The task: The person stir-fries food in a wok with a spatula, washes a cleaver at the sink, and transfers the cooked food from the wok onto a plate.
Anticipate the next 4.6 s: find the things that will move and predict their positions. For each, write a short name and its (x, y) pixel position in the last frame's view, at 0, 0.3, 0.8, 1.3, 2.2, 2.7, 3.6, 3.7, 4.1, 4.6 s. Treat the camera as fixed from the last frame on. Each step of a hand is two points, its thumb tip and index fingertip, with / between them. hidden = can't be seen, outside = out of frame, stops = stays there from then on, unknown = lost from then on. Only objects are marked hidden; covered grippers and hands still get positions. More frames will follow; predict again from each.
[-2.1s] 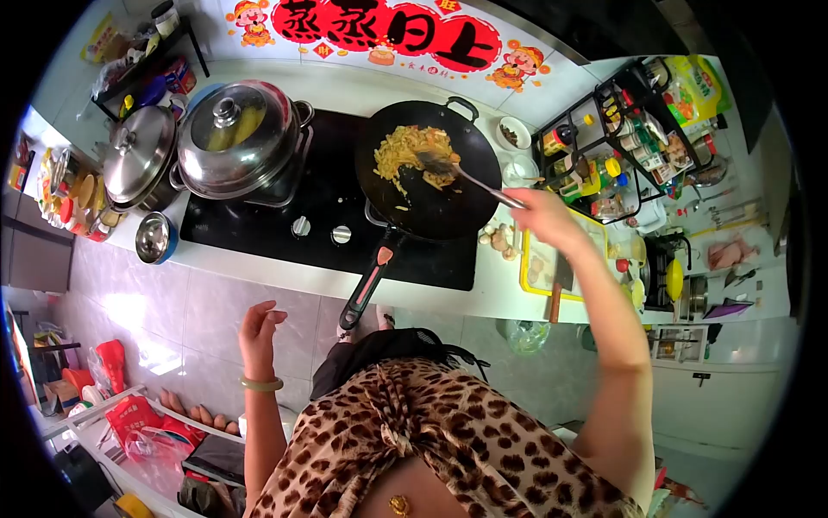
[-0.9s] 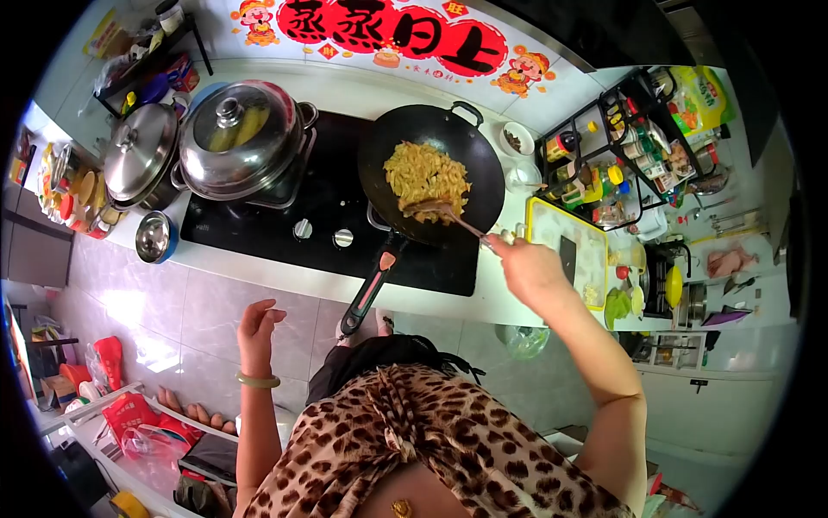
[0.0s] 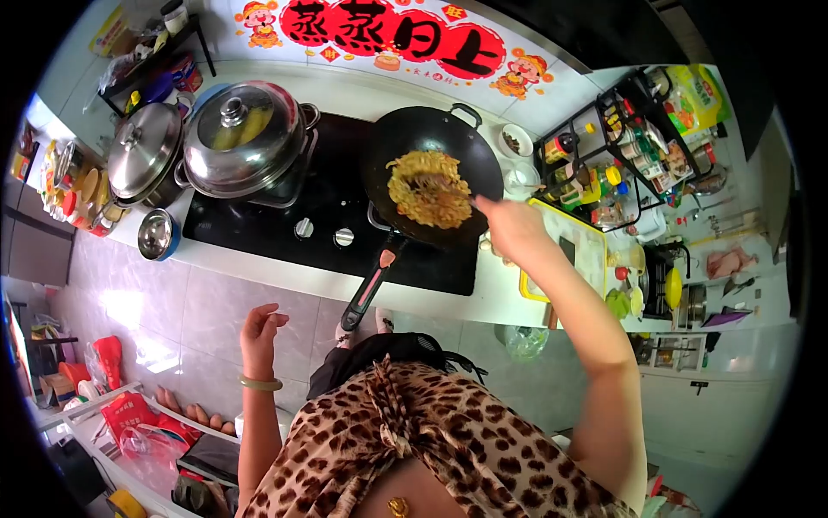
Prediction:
metal spatula: (459, 193) (467, 215) (458, 189) (477, 170) (458, 206) (462, 186) (460, 171) (455, 176) (464, 211) (461, 195)
yellow stir-fried food: (430, 188) (427, 184) (424, 174) (421, 170) (427, 178) (424, 171) (412, 156) (405, 156) (422, 183) (422, 167)
right hand: (490, 201)/(476, 186) (501, 221)/(481, 203) (482, 197)/(464, 181) (505, 165)/(501, 166) (492, 220)/(476, 196) (498, 193)/(479, 173) (483, 178)/(474, 170) (477, 194)/(470, 175) (494, 231)/(477, 208) (484, 207)/(473, 184)

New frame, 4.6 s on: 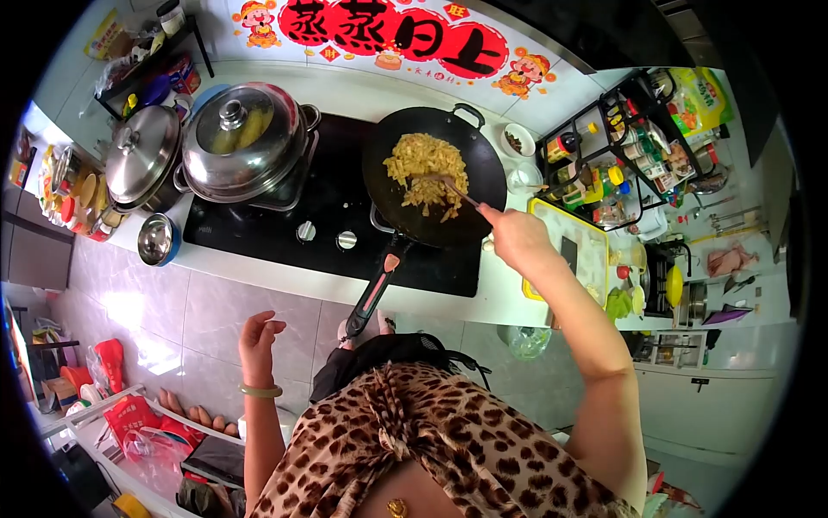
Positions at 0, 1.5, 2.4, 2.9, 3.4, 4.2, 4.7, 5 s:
metal spatula: (466, 198) (476, 206) (525, 187) (462, 192) (478, 204) (503, 193) (458, 182) (467, 225)
yellow stir-fried food: (426, 170) (431, 176) (430, 180) (413, 181) (428, 178) (424, 169) (408, 167) (427, 193)
right hand: (489, 210)/(478, 187) (510, 225)/(498, 202) (556, 193)/(547, 184) (496, 211)/(486, 193) (518, 223)/(499, 199) (537, 206)/(526, 185) (489, 201)/(479, 182) (506, 244)/(490, 223)

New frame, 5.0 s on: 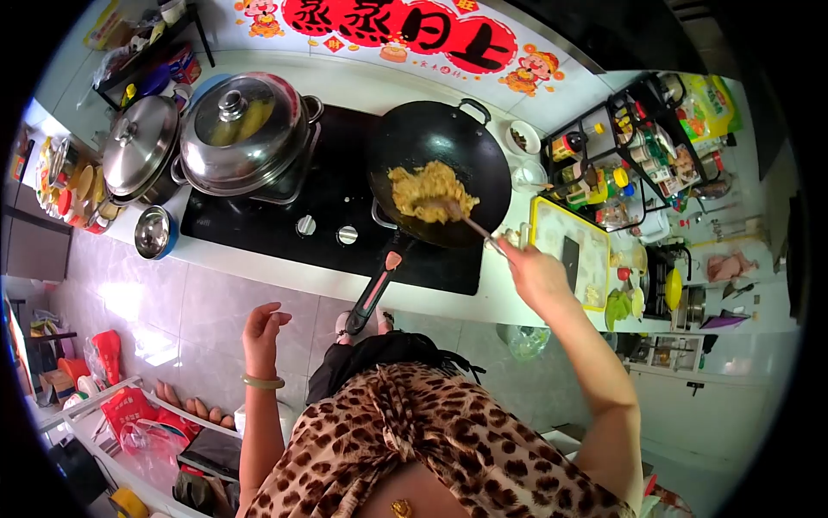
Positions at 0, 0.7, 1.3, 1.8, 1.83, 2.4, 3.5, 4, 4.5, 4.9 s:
metal spatula: (471, 224) (488, 222) (505, 187) (476, 235) (471, 230) (469, 186) (471, 202) (483, 220) (479, 219) (526, 196)
yellow stir-fried food: (431, 190) (433, 179) (429, 172) (430, 197) (431, 195) (431, 170) (416, 188) (434, 173) stops
right hand: (510, 245)/(494, 222) (528, 238)/(509, 218) (525, 183)/(522, 184) (515, 258)/(502, 231) (510, 250)/(496, 224) (502, 198)/(487, 177) (507, 219)/(497, 195) (521, 236)/(503, 212) (516, 232)/(496, 210) (553, 200)/(551, 202)

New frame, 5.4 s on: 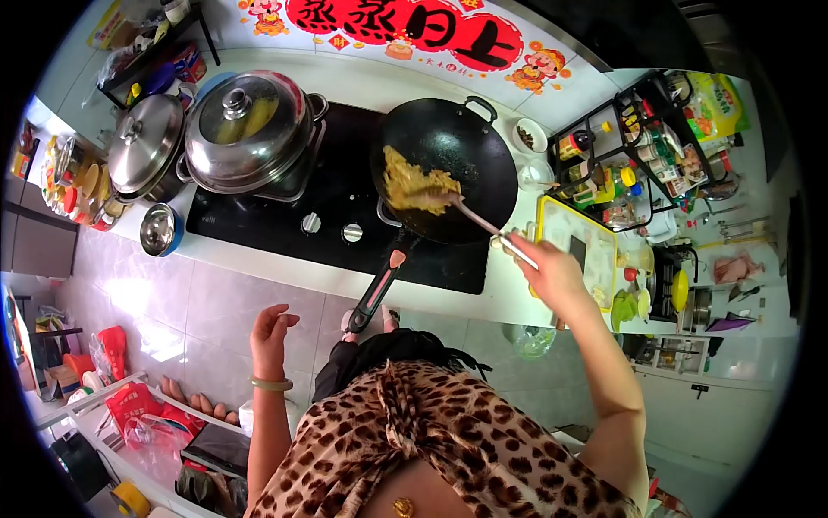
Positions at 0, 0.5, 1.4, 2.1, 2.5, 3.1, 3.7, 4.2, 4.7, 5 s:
metal spatula: (476, 219) (475, 225) (473, 195) (470, 201) (492, 211) (474, 173) (485, 202) (529, 192) (472, 193) (474, 205)
yellow stir-fried food: (418, 184) (441, 176) (422, 175) (442, 175) (440, 169) (423, 158) (438, 165) (439, 172) (426, 180) (434, 176)
right hand: (513, 245)/(505, 218) (506, 241)/(493, 217) (501, 220)/(493, 198) (498, 215)/(485, 193) (523, 219)/(507, 198) (500, 179)/(490, 175) (512, 219)/(501, 195) (556, 204)/(549, 191) (508, 217)/(499, 192) (505, 221)/(487, 199)

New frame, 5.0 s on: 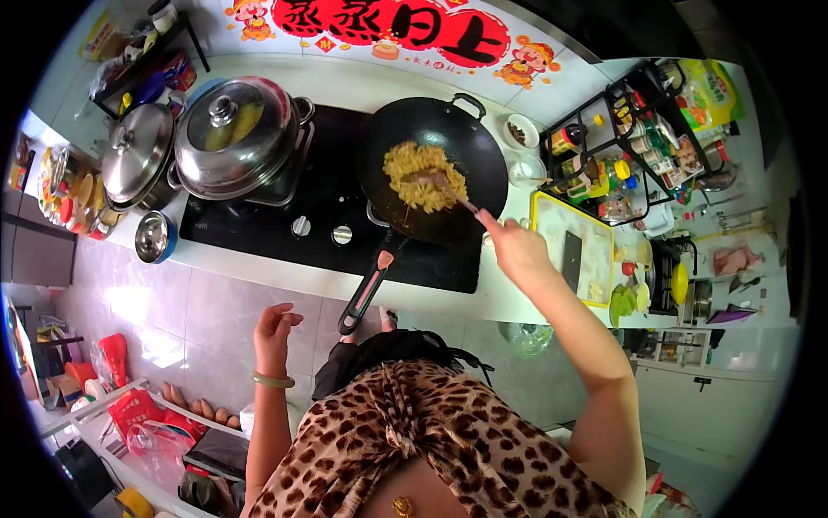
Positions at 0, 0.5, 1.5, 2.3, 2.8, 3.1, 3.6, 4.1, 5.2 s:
metal spatula: (463, 202) (473, 188) (460, 186) (469, 194) (481, 206) (454, 206) (474, 256) stops
yellow stir-fried food: (422, 175) (430, 167) (403, 164) (426, 170) (421, 169) (422, 175) (438, 183) stops
cleaver with wooden handle: (571, 265) (571, 265) (571, 265) (571, 265) (571, 265) (571, 265) (588, 286) (587, 280) (626, 302)
left hand: (277, 296)/(281, 285) (273, 299)/(276, 288) (324, 225)/(320, 210) (336, 211)/(324, 203) (332, 215)/(323, 204) (302, 279)/(303, 269) (459, 333)/(462, 324) (564, 281)/(565, 274) (571, 294)/(579, 285)
right hand: (495, 218)/(476, 196) (509, 206)/(491, 184) (492, 202)/(482, 177) (509, 210)/(490, 189) (523, 222)/(508, 198) (477, 239)/(470, 207) (535, 284)/(551, 267) (539, 291)/(551, 274) (600, 317)/(600, 315)

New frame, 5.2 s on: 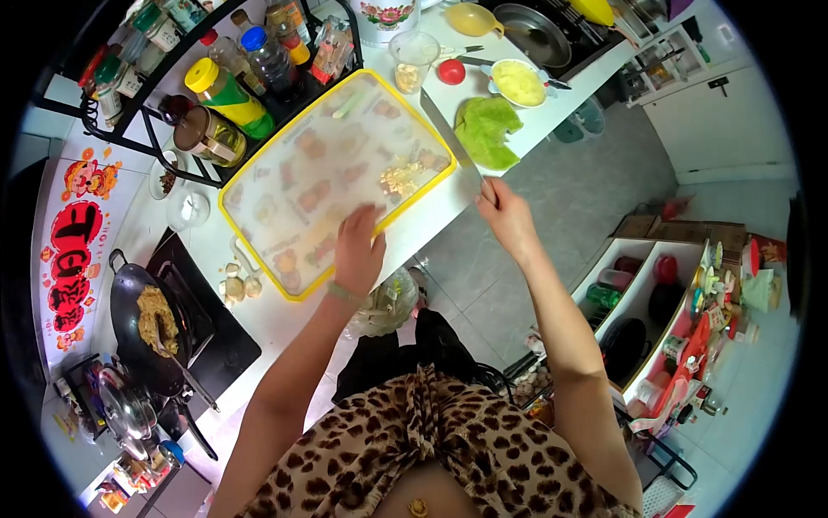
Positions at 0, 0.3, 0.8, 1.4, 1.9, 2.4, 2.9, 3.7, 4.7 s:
metal spatula: (184, 370) (184, 370) (184, 370) (184, 370) (184, 370) (184, 370) (184, 370) (170, 339) (155, 387)
yellow stir-fried food: (157, 320) (157, 320) (157, 320) (157, 320) (157, 320) (157, 320) (157, 320) (157, 320) (138, 373)
cleaver with wooden handle: (454, 144) (422, 136) (426, 132) (404, 156) (243, 214) (114, 313) (361, 173) (321, 208) (321, 208)
minced garlic: (401, 179) (401, 179) (408, 172) hidden hidden hidden (157, 322) (157, 322) hidden
left hand: (369, 215)/(370, 190) (385, 157)/(372, 132) (389, 153)/(378, 127) (396, 147)/(377, 126) (223, 195)/(203, 183) (116, 294)/(116, 290) (81, 334)/(80, 314) (175, 448)/(172, 439) (212, 440)/(211, 434)
right hand: (470, 177)/(474, 169) (436, 152)/(440, 145) (444, 158)/(459, 167) (415, 188)/(422, 195) (269, 250)/(284, 248) (144, 322)/(145, 312) (361, 199)/(367, 183) (195, 338)/(178, 319) (169, 390)/(153, 373)

